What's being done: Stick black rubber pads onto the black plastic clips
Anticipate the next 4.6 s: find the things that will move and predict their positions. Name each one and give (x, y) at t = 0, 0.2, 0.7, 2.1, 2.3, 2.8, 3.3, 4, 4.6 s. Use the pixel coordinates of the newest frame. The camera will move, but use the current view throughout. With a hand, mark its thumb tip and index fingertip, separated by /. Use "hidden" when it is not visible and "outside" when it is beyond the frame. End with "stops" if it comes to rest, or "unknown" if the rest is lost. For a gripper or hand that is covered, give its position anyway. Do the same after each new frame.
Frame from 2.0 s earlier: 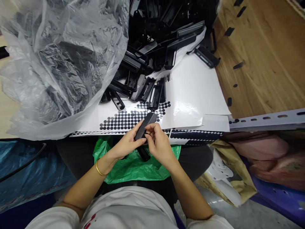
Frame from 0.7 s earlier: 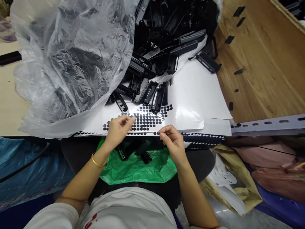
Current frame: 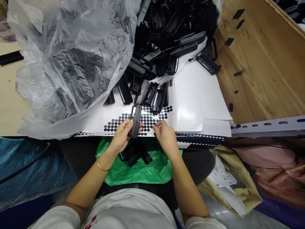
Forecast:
black plastic clip: (136, 121) (142, 130) (144, 133) (140, 142) (139, 143) (139, 141) (137, 144) hidden hidden
black plastic clip: (124, 90) (124, 90) (124, 90) (124, 90) (124, 90) (124, 90) (124, 90) (135, 112) (145, 129)
left hand: (135, 119)/(135, 124) (142, 128)/(143, 126) (144, 130)/(145, 128) (144, 131)/(143, 127) (148, 136)/(142, 127) (146, 135)/(142, 127) (145, 137)/(141, 130) (134, 111)/(133, 119) (143, 128)/(144, 130)
right hand: (154, 126)/(155, 128) (151, 127)/(152, 131) (147, 130)/(149, 134) (150, 129)/(155, 129) (149, 130)/(154, 131) (149, 130)/(154, 131) (151, 127)/(156, 120) (149, 129)/(151, 132) (149, 127)/(149, 131)

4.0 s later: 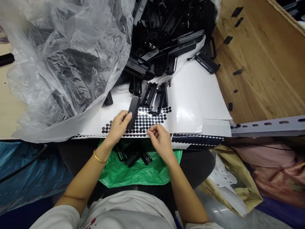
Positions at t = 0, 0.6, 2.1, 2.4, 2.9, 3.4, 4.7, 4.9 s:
black plastic clip: (133, 113) (143, 130) (189, 160) (196, 155) (192, 157) (157, 148) (169, 150) (170, 150)
left hand: (132, 112)/(131, 119) (142, 129)/(143, 131) (182, 158)/(175, 160) (192, 150)/(184, 153) (187, 150)/(180, 153) (153, 140)/(157, 141) (165, 144)/(170, 144) (164, 144)/(170, 144)
right hand: (148, 130)/(149, 133) (147, 128)/(147, 132) (199, 155)/(201, 151) (201, 150)/(203, 147) (211, 175)/(217, 180) (175, 148)/(177, 150) (176, 147)/(172, 148) (176, 148)/(170, 146)

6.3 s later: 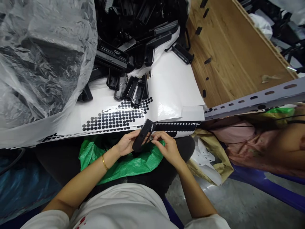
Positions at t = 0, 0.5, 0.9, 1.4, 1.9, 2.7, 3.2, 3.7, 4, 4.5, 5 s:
black plastic clip: (143, 135) (136, 133) (135, 133) (135, 132) (134, 132) hidden hidden hidden hidden hidden hidden
black plastic clip: (137, 94) (137, 94) (137, 94) (137, 94) (137, 94) (138, 90) (129, 122) (131, 125) (131, 126) (140, 136) (150, 133)
left hand: (142, 132)/(148, 132) (135, 135)/(137, 127) (135, 133)/(137, 125) (134, 135)/(135, 123) (138, 141)/(135, 122) (139, 95)/(137, 98) (128, 121)/(128, 124) (131, 124)/(130, 127) (130, 124)/(131, 128) (138, 132)/(138, 136) (149, 129)/(152, 132)
right hand: (153, 139)/(155, 142) (142, 133)/(146, 138) (137, 135)/(140, 139) (136, 135)/(138, 139) (135, 136)/(137, 140) (143, 116)/(143, 115) (140, 116)/(142, 120) (135, 124)/(137, 129) (134, 125)/(137, 130) (155, 135)/(156, 136) (158, 136)/(159, 137)

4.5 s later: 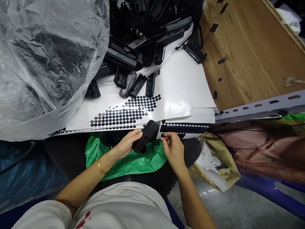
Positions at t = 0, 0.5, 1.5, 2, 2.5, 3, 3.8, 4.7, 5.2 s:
black plastic clip: (146, 136) (156, 134) (138, 129) (137, 128) (136, 128) hidden hidden hidden hidden
black plastic clip: (137, 86) (137, 86) (137, 86) (137, 86) (137, 86) (137, 86) (133, 124) (145, 140) (146, 140)
left hand: (145, 132)/(144, 136) (155, 129)/(158, 133) (139, 130)/(140, 129) (139, 129)/(139, 127) (140, 137)/(140, 125) (142, 96)/(140, 89) (133, 120)/(134, 120) (151, 136)/(148, 140) (149, 131)/(149, 137)
right hand: (162, 136)/(162, 137) (165, 136)/(165, 138) (139, 133)/(142, 136) (138, 132)/(142, 136) (138, 132)/(141, 134) (146, 118)/(146, 120) (138, 121)/(138, 124) (166, 135)/(166, 135) (160, 138)/(162, 141)

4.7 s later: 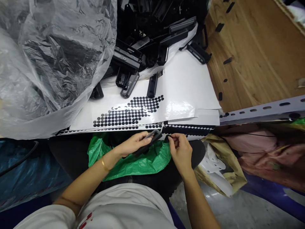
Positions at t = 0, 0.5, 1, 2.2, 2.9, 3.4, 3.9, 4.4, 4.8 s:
black plastic clip: (147, 141) (150, 142) (140, 146) (140, 145) (141, 147) (142, 146) (143, 146) (138, 140) hidden
left hand: (154, 137)/(150, 141) (152, 133)/(151, 138) (146, 135)/(147, 134) (148, 141)/(144, 134) (149, 140)/(145, 135) (146, 141)/(143, 134) (148, 137)/(144, 133) (145, 140)/(141, 136) (138, 85)/(132, 74)
right hand: (169, 136)/(169, 137) (162, 139)/(164, 143) (150, 133)/(153, 136) (150, 133)/(151, 136) (150, 132)/(150, 136) (149, 131)/(149, 135) (149, 131)/(149, 134) (147, 133)/(148, 135) (144, 127)/(143, 129)

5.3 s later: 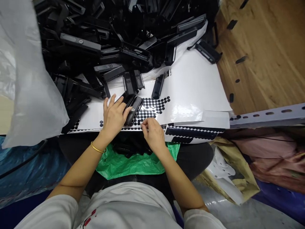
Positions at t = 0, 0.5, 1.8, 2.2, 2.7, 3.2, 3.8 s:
black plastic clip: (125, 105) (148, 127) (168, 136) (146, 133) (139, 131) (139, 127) (140, 128)
left hand: (132, 108)/(129, 109) (145, 124)/(145, 125) (163, 131)/(163, 141) (149, 123)/(150, 117) (147, 122)/(148, 117) (149, 120)/(147, 116) (149, 136)/(149, 128)
right hand: (143, 125)/(142, 126) (152, 125)/(152, 128) (179, 150)/(180, 154) (160, 123)/(163, 128) (153, 118)/(155, 122) (152, 116)/(154, 121) (161, 120)/(162, 120)

